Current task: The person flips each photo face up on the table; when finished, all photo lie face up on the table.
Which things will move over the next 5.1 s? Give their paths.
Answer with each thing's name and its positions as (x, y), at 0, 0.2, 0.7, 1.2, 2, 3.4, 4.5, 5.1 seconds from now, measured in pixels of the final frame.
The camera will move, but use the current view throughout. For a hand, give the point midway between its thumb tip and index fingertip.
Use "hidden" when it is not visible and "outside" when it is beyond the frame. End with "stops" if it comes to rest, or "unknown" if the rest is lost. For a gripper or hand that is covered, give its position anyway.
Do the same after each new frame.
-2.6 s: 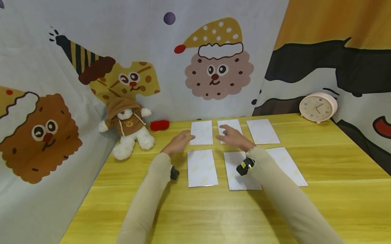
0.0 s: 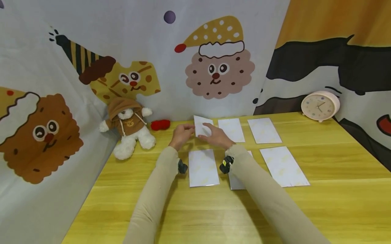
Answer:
left hand: (196, 128) (197, 125) (200, 121) (203, 123) (206, 130) (192, 127) (196, 139) (202, 125)
right hand: (202, 129) (201, 128) (201, 124) (203, 125) (219, 120) (216, 130) (212, 138) (227, 123)

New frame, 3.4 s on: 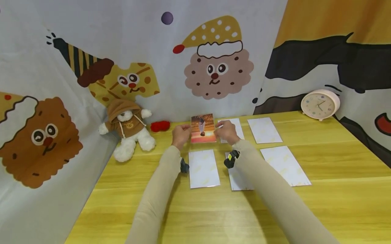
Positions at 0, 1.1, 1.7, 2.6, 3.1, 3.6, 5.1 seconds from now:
left hand: (192, 128) (196, 139) (202, 125) (223, 132) (223, 130) stops
right hand: (216, 130) (211, 138) (226, 123) (245, 136) (244, 135) (243, 134) (240, 126)

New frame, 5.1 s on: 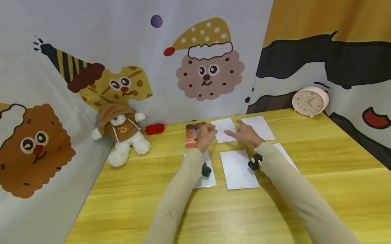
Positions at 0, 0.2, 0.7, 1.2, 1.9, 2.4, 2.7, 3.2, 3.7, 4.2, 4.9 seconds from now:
motorcycle photo: (224, 130) (224, 130) (224, 128) (225, 121) (226, 115) (228, 119) (224, 115) (224, 122) (226, 130) stops
left hand: (219, 129) (219, 132) (219, 130) (223, 124) (228, 122) (220, 127) (217, 125) (215, 128) (218, 132) (220, 132) (221, 129)
right hand: (234, 126) (232, 127) (230, 127) (227, 124) (228, 121) (239, 113) (241, 113) (241, 124) (241, 132) stops

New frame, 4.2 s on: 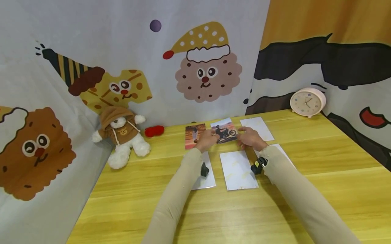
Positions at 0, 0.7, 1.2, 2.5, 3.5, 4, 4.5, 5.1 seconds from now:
green forest photo: (258, 127) (258, 127) (258, 127) (254, 126) (254, 115) (250, 117) (252, 123) (253, 128)
left hand: (219, 133) (220, 131) (236, 124) (248, 124) (246, 124) (244, 127) (243, 131) (246, 132)
right hand: (239, 133) (242, 134) (269, 126) (262, 123) (263, 114) (267, 116) (266, 125) (265, 131)

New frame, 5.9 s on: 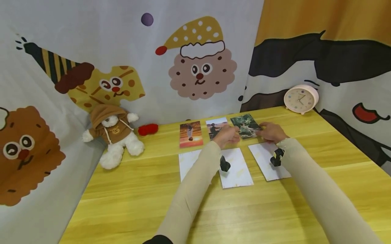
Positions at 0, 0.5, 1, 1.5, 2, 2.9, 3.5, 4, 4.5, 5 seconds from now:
photo of person in garden: (188, 164) (188, 164) (188, 164) (188, 164) (188, 164) (191, 168) (189, 165) (189, 162) (193, 168) (202, 171)
left hand: (239, 129) (239, 125) (238, 124) (192, 146) (172, 170) (176, 168) (181, 161) (184, 158) (190, 156) (197, 162)
right hand: (259, 130) (260, 130) (261, 127) (239, 137) (209, 165) (206, 176) (202, 176) (192, 161) (188, 156) (196, 155)

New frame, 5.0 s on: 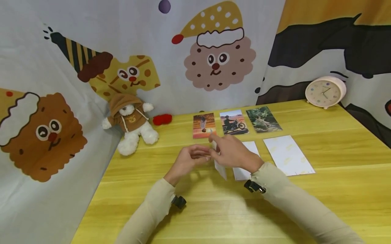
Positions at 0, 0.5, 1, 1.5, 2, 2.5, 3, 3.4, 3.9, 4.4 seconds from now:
photo of person in garden: (219, 163) (219, 153) (214, 150) (206, 158) stops
left hand: (211, 154) (202, 157) (199, 156) (191, 156) (191, 156) (191, 156) (213, 147) (226, 154) (233, 161) (237, 160)
right hand: (210, 147) (225, 141) (226, 142) (219, 150) (217, 152) (219, 151) (242, 145) (259, 149) (260, 159) (261, 158)

